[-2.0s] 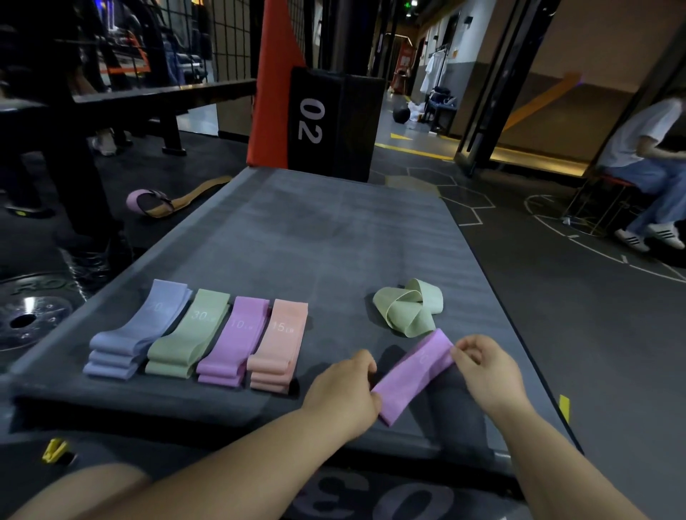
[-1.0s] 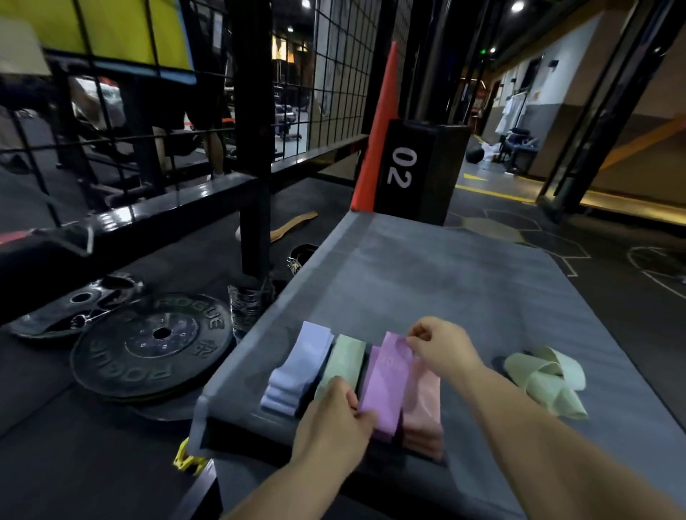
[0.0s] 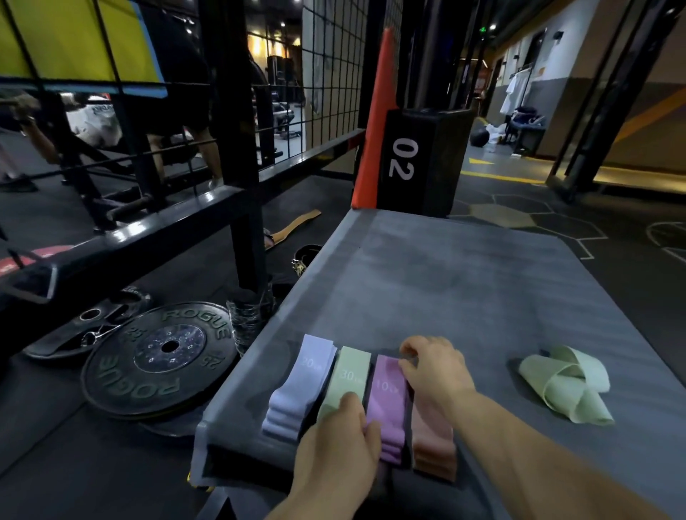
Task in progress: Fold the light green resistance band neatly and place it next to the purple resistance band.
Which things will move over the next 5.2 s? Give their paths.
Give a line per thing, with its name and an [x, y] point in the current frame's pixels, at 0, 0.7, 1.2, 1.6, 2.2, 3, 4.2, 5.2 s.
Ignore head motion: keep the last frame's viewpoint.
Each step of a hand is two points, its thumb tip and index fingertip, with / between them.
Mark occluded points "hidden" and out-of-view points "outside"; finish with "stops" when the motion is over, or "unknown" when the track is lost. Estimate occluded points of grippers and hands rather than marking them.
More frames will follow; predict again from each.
light green resistance band: [568, 384] [568, 384] [568, 384] [568, 384] [577, 374] [614, 505] [615, 507] [592, 470]
left hand: [379, 406]/[358, 418] [388, 451]/[384, 445] [388, 458]/[384, 457] [394, 421]/[397, 392] [467, 439]/[464, 445] [597, 471]/[579, 405] [547, 442]/[538, 447] [545, 470]/[510, 410]
right hand: [403, 355]/[401, 344] [395, 385]/[380, 351] [389, 387]/[380, 353] [388, 386]/[381, 354] [531, 379]/[526, 352] outside outside outside

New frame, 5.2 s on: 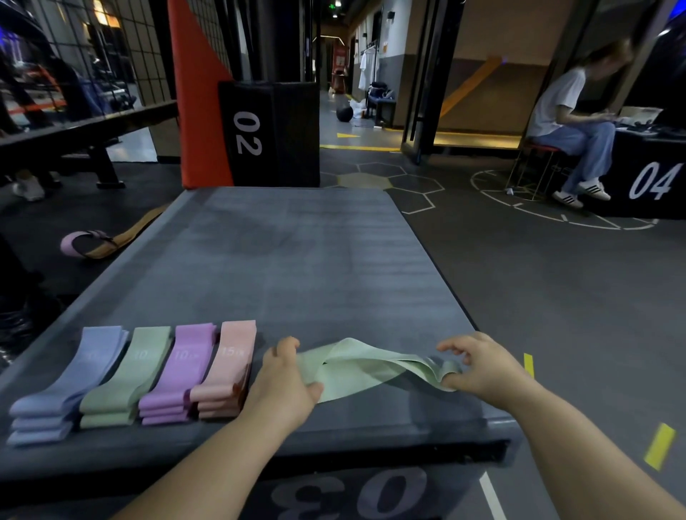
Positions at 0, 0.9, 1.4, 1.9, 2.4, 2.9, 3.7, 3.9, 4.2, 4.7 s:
light green resistance band: [370, 366] [389, 369] [386, 370] [388, 365] [388, 372] [385, 360] [390, 345] [392, 343] [392, 339] [389, 366]
left hand: [320, 378]/[296, 339] [311, 359]/[307, 368] [305, 354]/[315, 357] [331, 371]/[309, 352] [310, 362]/[306, 361] [300, 353]/[311, 345] [310, 351]/[301, 344] [307, 344]/[301, 341] [303, 341]/[300, 344] [310, 348]/[313, 346]
right hand: [442, 381]/[435, 351] [472, 337]/[461, 331] [457, 345]/[450, 344] [452, 352]/[451, 349] [448, 347]/[449, 347] [460, 330]/[457, 334] [471, 327]/[465, 336] [473, 325]/[469, 336] [473, 323]/[471, 336] [458, 332]/[458, 340]

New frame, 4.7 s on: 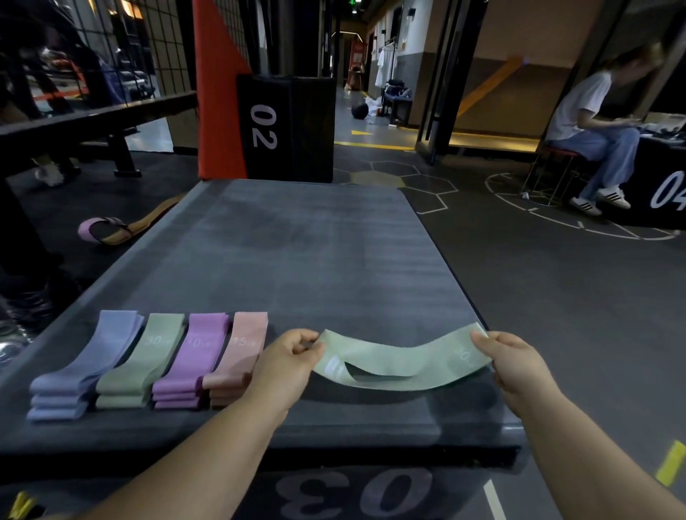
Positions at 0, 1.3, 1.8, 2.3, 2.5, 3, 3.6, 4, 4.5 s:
light green resistance band: [402, 365] [401, 363] [398, 370] [398, 376] [399, 376] [404, 354] [389, 370] [387, 375] [405, 371]
left hand: [322, 342]/[325, 340] [299, 351]/[313, 354] [289, 359]/[300, 357] [297, 365]/[301, 361] [303, 358]/[305, 362] [319, 346]/[310, 354] [307, 355]/[298, 350] [321, 363]/[311, 323] [355, 402]/[357, 351]
right hand: [472, 334]/[471, 342] [485, 343]/[491, 353] [480, 348]/[486, 361] [480, 351]/[485, 369] [480, 352]/[483, 362] [494, 346]/[485, 351] [462, 359]/[469, 353] [448, 360]/[445, 355] [367, 362]/[380, 382]

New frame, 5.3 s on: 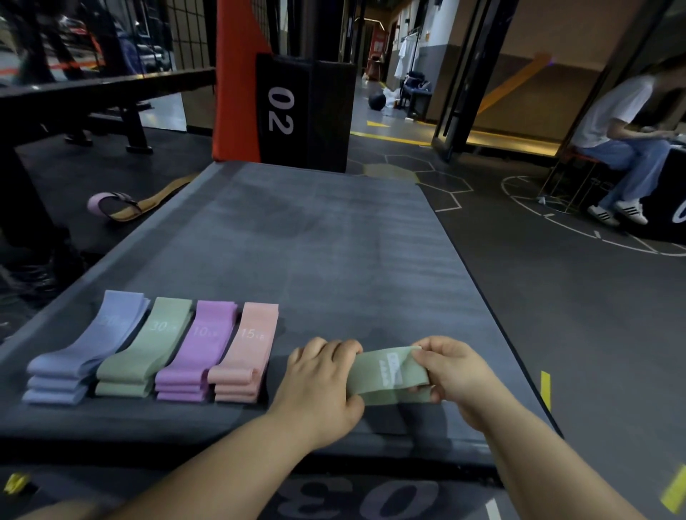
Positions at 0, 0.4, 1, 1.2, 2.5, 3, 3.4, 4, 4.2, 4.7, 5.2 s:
light green resistance band: [386, 375] [392, 375] [402, 384] [400, 385] [402, 379] [398, 375] [403, 382] [396, 386] stops
left hand: [359, 384]/[362, 341] [357, 388]/[356, 343] [371, 393]/[365, 352] [370, 397]/[364, 358] [366, 377]/[358, 355] [350, 402]/[366, 387] [383, 403]/[377, 400] [381, 401]/[395, 369] [380, 403]/[394, 369] [381, 400]/[367, 391] [374, 389]/[357, 361]
right hand: [413, 353]/[406, 362] [424, 354]/[417, 351] [440, 366]/[445, 362] [437, 367]/[442, 364] [443, 364]/[439, 360] [432, 359]/[433, 360] [432, 366]/[418, 351] [420, 383]/[410, 336] [422, 384]/[411, 337] [436, 365]/[413, 337] [440, 363]/[434, 361]

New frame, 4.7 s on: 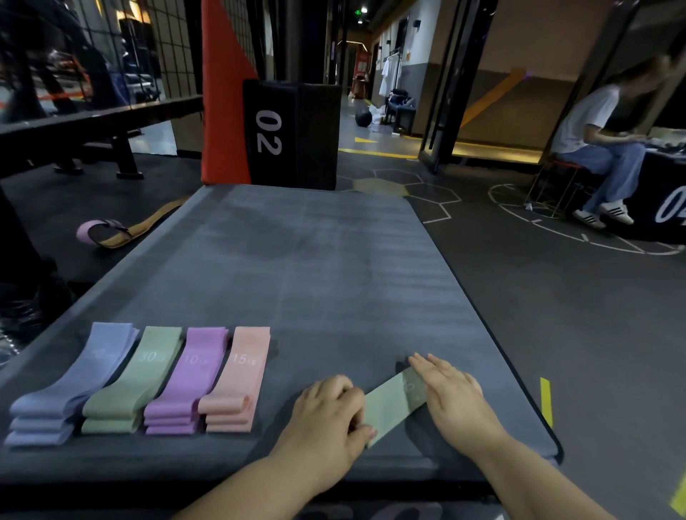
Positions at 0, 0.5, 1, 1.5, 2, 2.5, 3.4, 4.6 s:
light green resistance band: [390, 404] [391, 403] [395, 396] [386, 389] [236, 360] [111, 366] [112, 372] [69, 392]
left hand: [376, 419]/[362, 410] [369, 408]/[351, 380] [367, 406]/[351, 396] [359, 407]/[346, 400] [214, 398]/[185, 405] [88, 389]/[60, 405] [96, 396]/[84, 400] [106, 399]/[83, 409]
right hand: [430, 379]/[406, 351] [434, 377]/[429, 375] [435, 367]/[436, 370] [422, 351]/[419, 349] [286, 304]/[283, 302] [171, 311]/[173, 311] [170, 323]/[173, 313] [100, 379]/[134, 327]

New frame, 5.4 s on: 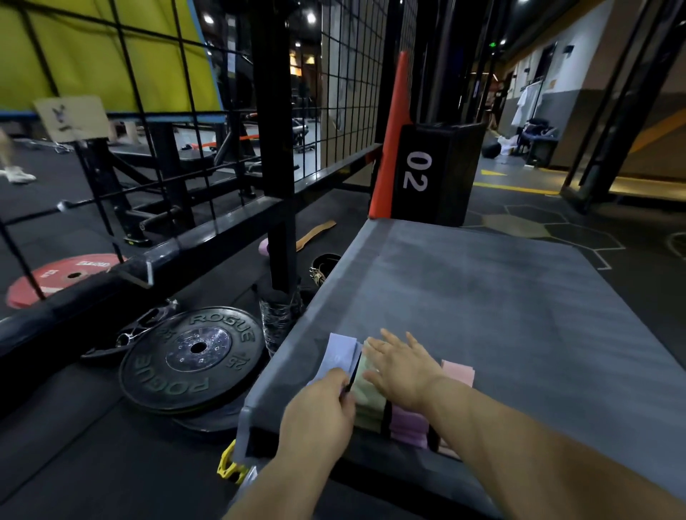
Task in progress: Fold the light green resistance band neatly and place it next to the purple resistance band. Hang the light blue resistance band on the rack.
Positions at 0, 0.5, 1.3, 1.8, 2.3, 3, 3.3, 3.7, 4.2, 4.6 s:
light blue resistance band: [336, 362] [331, 372] [320, 349] [311, 337] [310, 308] [220, 376] [207, 320] [160, 275] [130, 261] [148, 254]
left hand: [352, 384]/[347, 378] [340, 402]/[309, 394] [334, 361]/[314, 347] [316, 323]/[317, 316] [306, 317]/[297, 311] [218, 377]/[179, 401] [168, 354]/[133, 388] [71, 296]/[56, 336] [51, 261]/[43, 274] [80, 253]/[74, 262]
right hand: [365, 368]/[364, 341] [354, 362]/[350, 370] [334, 352]/[319, 326] [312, 331]/[319, 303] [307, 314]/[310, 302] [225, 342]/[241, 318] [167, 333]/[190, 300] [127, 283]/[147, 257] [81, 216]/[108, 215] [98, 220]/[108, 209]

